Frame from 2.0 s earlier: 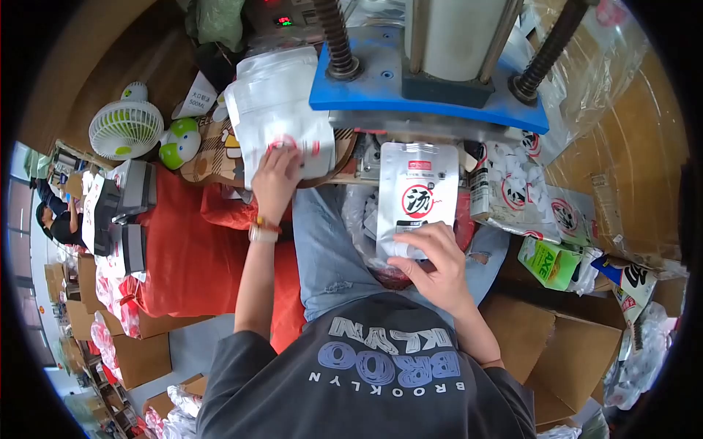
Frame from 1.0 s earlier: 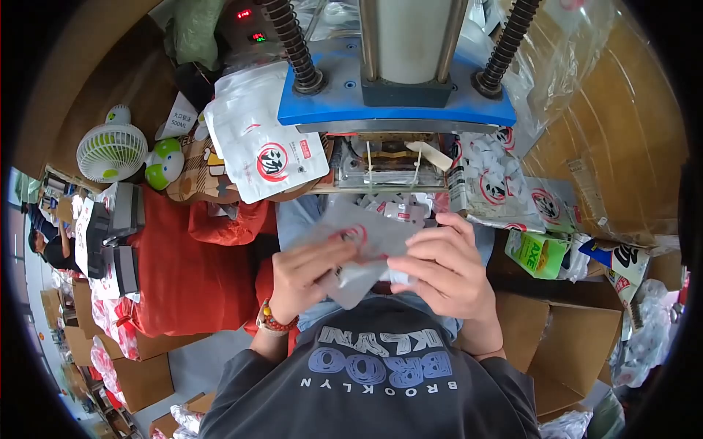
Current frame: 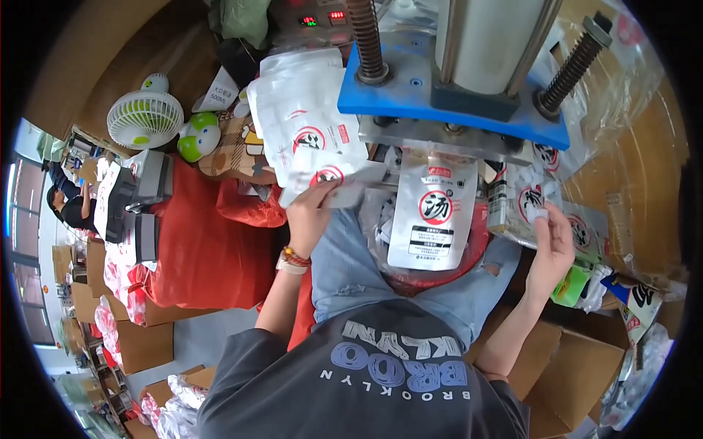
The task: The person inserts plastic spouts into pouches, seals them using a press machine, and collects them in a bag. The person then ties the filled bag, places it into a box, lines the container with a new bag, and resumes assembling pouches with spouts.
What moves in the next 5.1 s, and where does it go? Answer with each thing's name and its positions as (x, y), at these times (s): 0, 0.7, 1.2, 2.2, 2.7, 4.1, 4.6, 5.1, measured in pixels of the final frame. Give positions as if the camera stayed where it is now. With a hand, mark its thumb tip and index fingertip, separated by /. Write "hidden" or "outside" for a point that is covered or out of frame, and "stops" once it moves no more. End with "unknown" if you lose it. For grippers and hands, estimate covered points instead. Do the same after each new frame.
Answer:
white printed pouch: (330, 180) (431, 242) (435, 209) hidden hidden hidden hidden hidden
white printed pouch: (311, 138) (311, 138) (311, 138) (436, 238) (436, 209) hidden hidden hidden
white printed pouch: hidden hidden hidden hidden hidden (312, 155) (363, 220) (432, 248)
white plastic spout: (538, 214) (446, 188) hidden hidden hidden hidden hidden hidden
white plastic spout: hidden hidden hidden hidden hidden hidden (459, 271) (449, 195)
left hand: (328, 198)/(333, 180) (423, 237)/(424, 237) (396, 171)/(344, 131) (427, 233)/(428, 232) (390, 173)/(342, 129) (408, 179)/(374, 148) (345, 248)/(367, 233) (422, 234)/(424, 241)
right hand: (542, 220)/(545, 206) (471, 234)/(499, 198) (515, 208)/(516, 186) (500, 227)/(517, 195) (510, 222)/(509, 224) (517, 201)/(520, 186) (462, 281)/(463, 270) (478, 245)/(503, 203)

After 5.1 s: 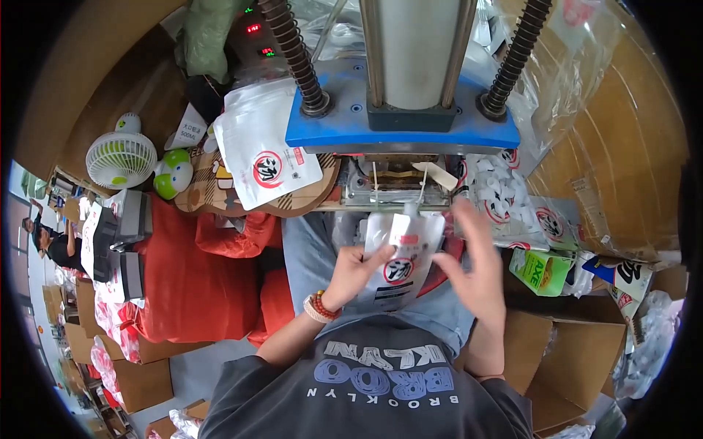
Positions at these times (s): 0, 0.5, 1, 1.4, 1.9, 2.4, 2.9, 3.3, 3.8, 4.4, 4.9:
white printed pouch: (400, 261) (397, 223) (397, 223) hidden hidden hidden hidden hidden hidden hidden hidden
white printed pouch: (270, 169) (270, 169) (316, 232) (395, 263) (393, 223) (398, 230) hidden hidden hidden hidden hidden
white printed pouch: hidden hidden (269, 173) (269, 173) (269, 173) (309, 225) (350, 259) (400, 251) (397, 222) (397, 222) hidden
white printed pouch: hidden hidden hidden hidden hidden (273, 175) (273, 175) (273, 175) (267, 176) (361, 323) (402, 231)
white plastic spout: hidden hidden (425, 273) (406, 220) hidden hidden hidden hidden hidden hidden hidden
white plastic spout: hidden hidden hidden hidden hidden (467, 262) (414, 292) (406, 190) hidden hidden hidden
white plastic spout: hidden hidden hidden hidden hidden hidden hidden hidden (483, 229) (409, 334) hidden
left hand: (388, 249)/(392, 256) (352, 181)/(321, 161) (308, 256)/(319, 239) (386, 267)/(390, 260) (380, 200)/(380, 198) (300, 243)/(307, 228) (340, 282)/(353, 270) (389, 242)/(392, 243) (324, 197)/(280, 164) (344, 304)/(356, 291) (388, 203)/(392, 205)
right hand: (440, 254)/(458, 209) (478, 235)/(480, 223) (416, 279)/(423, 264) (407, 272)/(428, 226) (482, 229)/(485, 225) (445, 264)/(467, 250) (408, 307)/(420, 286) (457, 248)/(480, 211) (478, 240)/(478, 229) (396, 350)/(404, 321) (489, 221)/(495, 215)

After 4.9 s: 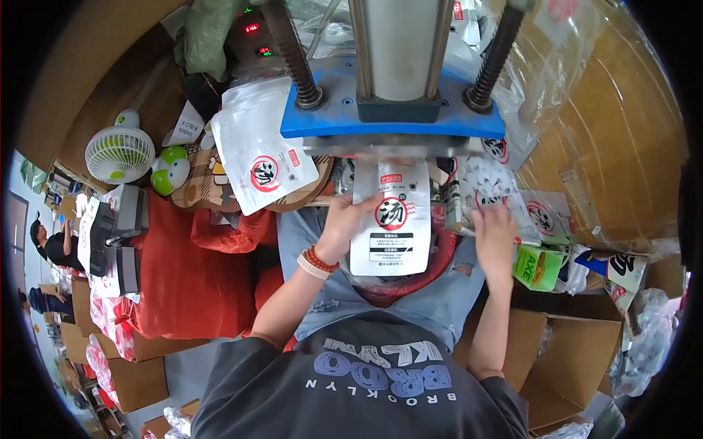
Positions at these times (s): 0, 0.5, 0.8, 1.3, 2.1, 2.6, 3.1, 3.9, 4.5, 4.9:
white printed pouch: (267, 172) (289, 205) (320, 248) (389, 231) (384, 228) hidden hidden hidden hidden hidden
white printed pouch: hidden (264, 166) (264, 166) (264, 166) (306, 220) (387, 249) (389, 217) (389, 217) hidden hidden
white printed pouch: hidden hidden hidden hidden (265, 169) (265, 169) (265, 169) (369, 282) (388, 217) (388, 217)
white printed pouch: hidden hidden hidden hidden hidden hidden hidden (264, 177) (264, 177) (308, 225)
white plastic spout: hidden (486, 232) (405, 270) (393, 164) hidden hidden hidden hidden hidden hidden
white plastic spout: hidden hidden hidden hidden (445, 250) (397, 187) (395, 185) (391, 178) hidden hidden
white plastic spout: hidden hidden hidden hidden hidden hidden (488, 269) (410, 276) hidden hidden
left hand: (379, 196)/(384, 198) (293, 224)/(297, 210) (317, 264)/(329, 248) (384, 209)/(390, 204) (294, 243)/(299, 226) (375, 237)/(378, 237) (337, 181)/(300, 159) (362, 281)/(365, 268) (338, 181)/(290, 151) (295, 243)/(306, 226)
right hand: (479, 214)/(486, 209) (477, 240)/(488, 221) (387, 277)/(382, 261) (501, 220)/(516, 193) (419, 260)/(443, 236) (460, 240)/(484, 204) (496, 273)/(477, 255) (388, 303)/(402, 264) (477, 226)/(473, 220) (409, 264)/(425, 243)

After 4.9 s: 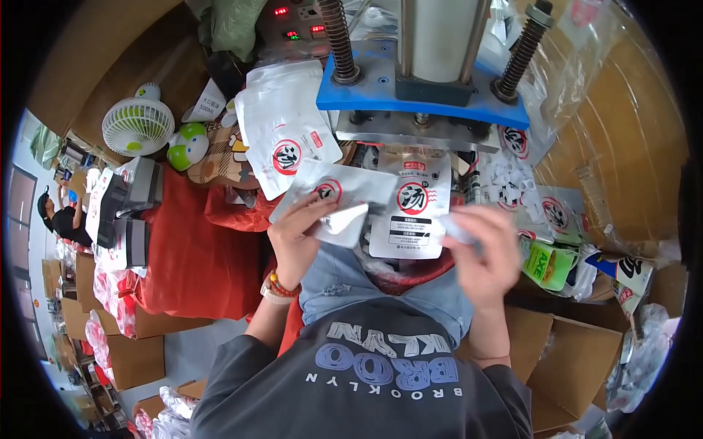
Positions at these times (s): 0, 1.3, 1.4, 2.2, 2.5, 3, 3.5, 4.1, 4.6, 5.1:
white printed pouch: (334, 200) (411, 204) (411, 204) hidden hidden hidden hidden hidden hidden hidden
white printed pouch: (289, 155) (308, 180) (333, 192) (413, 199) (415, 199) (415, 199) hidden hidden hidden hidden
white printed pouch: hidden (287, 142) (287, 142) (287, 142) (283, 142) (351, 207) (415, 218) (410, 201) (410, 201) hidden
white printed pouch: hidden hidden hidden hidden hidden (290, 148) (290, 148) (302, 175) (380, 269) (411, 200)
white plastic spout: hidden (505, 225) (476, 239) hidden hidden hidden hidden hidden hidden hidden
white plastic spout: hidden hidden hidden hidden (489, 214) (415, 229) (421, 154) hidden hidden hidden
white plastic spout: hidden hidden hidden hidden hidden hidden hidden (515, 195) (424, 291) (425, 241)
left hand: (317, 219)/(331, 201) (315, 199)/(313, 189) (319, 213)/(320, 198) (404, 174)/(408, 178) (338, 169)/(305, 132) (338, 231)/(355, 215) (408, 195)/(411, 190) (319, 195)/(316, 175) (362, 266)/(375, 252) (404, 180)/(404, 179)
right hand: (437, 239)/(455, 217) (484, 230)/(503, 210) (451, 248)/(482, 226) (494, 194)/(500, 192) (487, 220)/(490, 208) (407, 247)/(421, 222) (495, 196)/(505, 170) (505, 194)/(513, 187) (427, 290)/(427, 280) (495, 191)/(504, 182)

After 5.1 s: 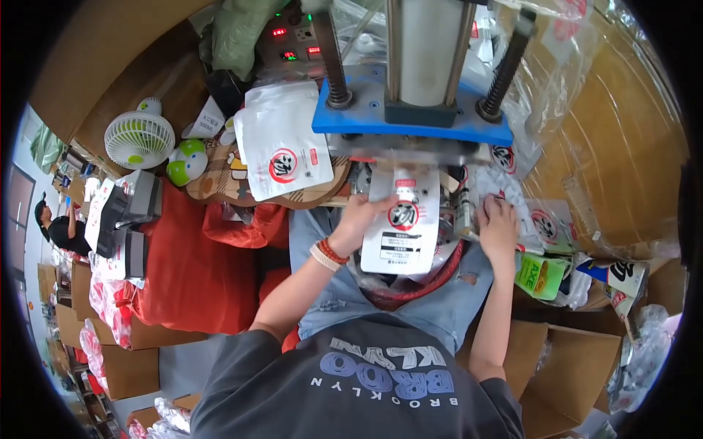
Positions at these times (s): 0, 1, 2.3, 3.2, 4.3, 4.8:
white printed pouch: (286, 165) (387, 270) (406, 215) hidden hidden hidden
white printed pouch: hidden (279, 179) (357, 265) (403, 233) (392, 189) hidden
white printed pouch: hidden hidden (282, 162) (282, 162) (346, 246) (406, 212)
white plastic spout: (411, 253) (409, 181) hidden hidden hidden hidden
white plastic spout: hidden hidden (402, 294) (409, 182) hidden hidden
left hand: (395, 198)/(396, 197) (369, 277)/(380, 263) (342, 275)/(355, 263) (393, 220)/(398, 222) (349, 276)/(362, 256) (394, 198)/(399, 197)
right hand: (483, 206)/(493, 197) (402, 305)/(411, 266) (405, 297)/(401, 285) (456, 222)/(475, 185) (400, 287)/(396, 266) (496, 214)/(509, 198)

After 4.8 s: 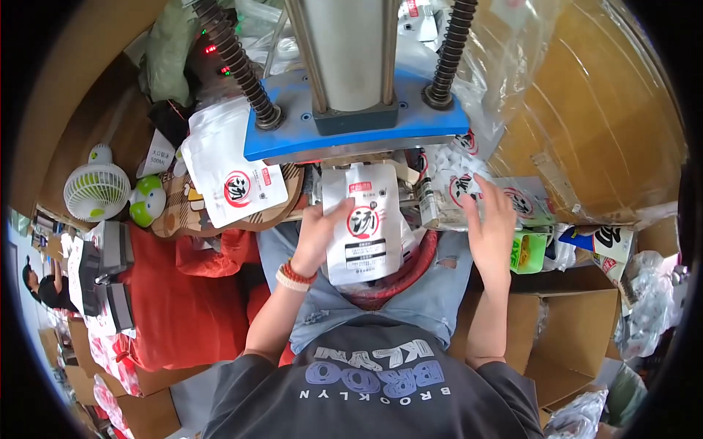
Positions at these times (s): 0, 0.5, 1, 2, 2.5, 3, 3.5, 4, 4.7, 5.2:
white printed pouch: (362, 223) (402, 232) (402, 232) hidden hidden hidden hidden hidden hidden hidden
white printed pouch: (238, 189) (238, 186) (270, 213) (370, 288) (362, 266) (360, 222) (360, 222) hidden hidden hidden
white printed pouch: hidden hidden hidden (237, 185) (237, 185) (237, 185) (269, 227) (326, 245) (364, 223) (365, 223)
white printed pouch: hidden hidden hidden hidden hidden hidden (233, 185) (233, 185) (233, 185) (260, 217)
white plastic spout: hidden hidden hidden hidden (450, 174) (479, 208) (395, 245) (387, 254) hidden hidden
left hand: (351, 205)/(356, 202) (281, 214)/(262, 188) unknown
right hand: (462, 205)/(474, 185) (459, 229)/(456, 202) unknown

